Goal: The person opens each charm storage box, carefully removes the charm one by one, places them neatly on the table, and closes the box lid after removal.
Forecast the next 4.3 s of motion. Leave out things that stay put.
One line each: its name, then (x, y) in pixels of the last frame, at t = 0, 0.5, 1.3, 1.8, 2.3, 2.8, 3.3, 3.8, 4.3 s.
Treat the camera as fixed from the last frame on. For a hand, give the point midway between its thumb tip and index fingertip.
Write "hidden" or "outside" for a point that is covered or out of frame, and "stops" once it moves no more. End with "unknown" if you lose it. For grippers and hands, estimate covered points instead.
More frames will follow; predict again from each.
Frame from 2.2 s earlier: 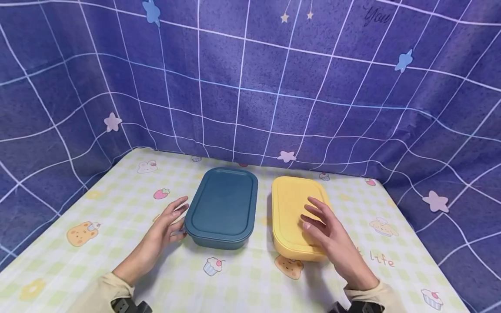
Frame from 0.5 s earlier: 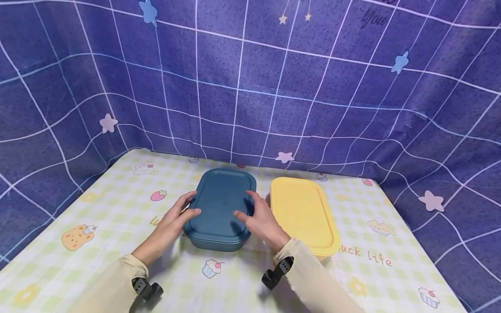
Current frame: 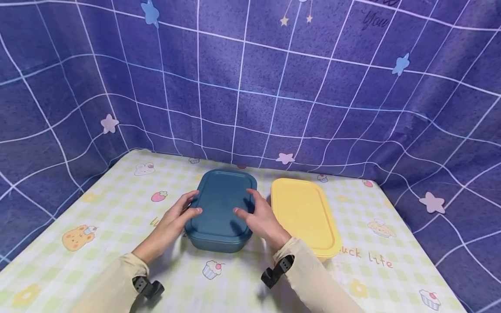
dark teal box lid: (222, 205) (221, 203) (218, 201) (212, 203) (208, 203) (210, 205) (209, 202) (209, 201) (209, 189)
left hand: (195, 199) (190, 194) (184, 192) (170, 192) (161, 198) (163, 200) (159, 200) (161, 204) (152, 199)
right hand: (236, 198) (238, 195) (239, 192) (241, 196) (246, 201) (244, 205) (247, 206) (245, 214) (240, 207)

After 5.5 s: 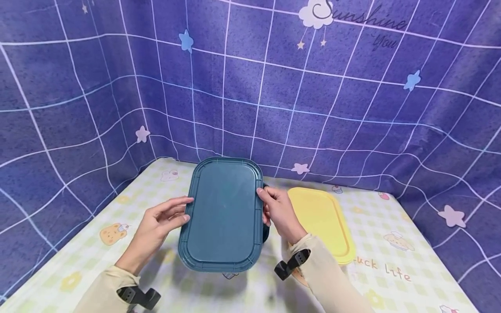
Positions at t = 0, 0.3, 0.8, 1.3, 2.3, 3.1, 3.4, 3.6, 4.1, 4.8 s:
dark teal box lid: (223, 213) (216, 218) (210, 213) (180, 200) (165, 208) (172, 207) stops
left hand: (186, 207) (188, 208) (177, 202) (154, 193) (145, 189) (216, 177) (249, 198) (271, 211) (292, 223) (295, 221)
right hand: (256, 198) (251, 203) (245, 201) (258, 204) (284, 210) (322, 204) (341, 209) (345, 215) (336, 222) (338, 219)

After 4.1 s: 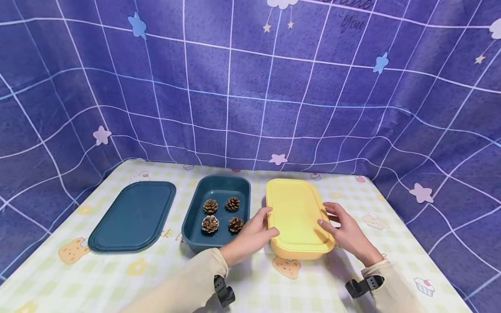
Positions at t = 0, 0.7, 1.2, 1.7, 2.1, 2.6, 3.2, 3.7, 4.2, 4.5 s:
yellow box lid: (298, 214) (299, 213) (302, 205) (305, 204) (305, 203) (307, 197) (309, 184) (308, 180) (314, 184) (301, 175)
left hand: (270, 219) (273, 217) (264, 198) (265, 205) (266, 210) (263, 201) (264, 198) (304, 198) (290, 176) (273, 166)
right hand: (315, 212) (317, 209) (331, 200) (338, 203) (340, 203) (352, 203) (341, 203) (318, 186) (313, 185) (317, 192)

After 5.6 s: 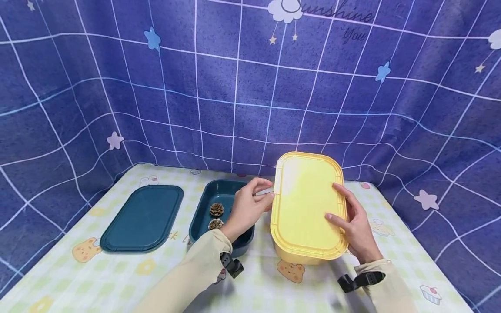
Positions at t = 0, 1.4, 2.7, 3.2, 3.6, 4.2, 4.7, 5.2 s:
yellow box lid: (308, 204) (374, 213) (367, 228) stops
left hand: (268, 189) (179, 201) (193, 219) stops
right hand: (324, 199) (387, 209) (381, 223) (392, 219) (365, 199) (298, 186) (230, 200) (209, 222)

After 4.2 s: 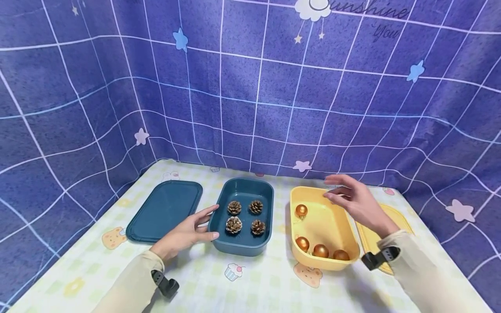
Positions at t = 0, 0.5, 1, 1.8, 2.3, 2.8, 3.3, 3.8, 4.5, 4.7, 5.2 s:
white-tipped pine cone charm: (234, 225) (234, 225) (234, 225) (229, 222) (232, 221) (235, 221) (225, 240) (217, 266) (213, 270) (213, 269) hidden
right hand: (319, 188) (249, 199) (228, 219) (222, 224) (224, 223) (227, 223) (217, 243) (213, 266) (209, 268) stops

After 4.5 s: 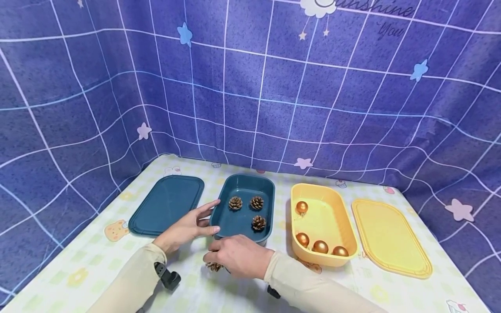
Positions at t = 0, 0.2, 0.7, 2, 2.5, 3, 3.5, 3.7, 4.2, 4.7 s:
white-tipped pine cone charm: (214, 263) (215, 263) hidden (218, 253) stops
brown pine cone charm: (259, 223) (259, 223) (259, 223) (259, 223) (259, 223) (257, 223) (255, 221) (254, 220) (251, 219) (244, 228)
right hand: (211, 261) (211, 262) (209, 261) (239, 209) (248, 217) (250, 223) (249, 226) (246, 224) (242, 220) (237, 228)

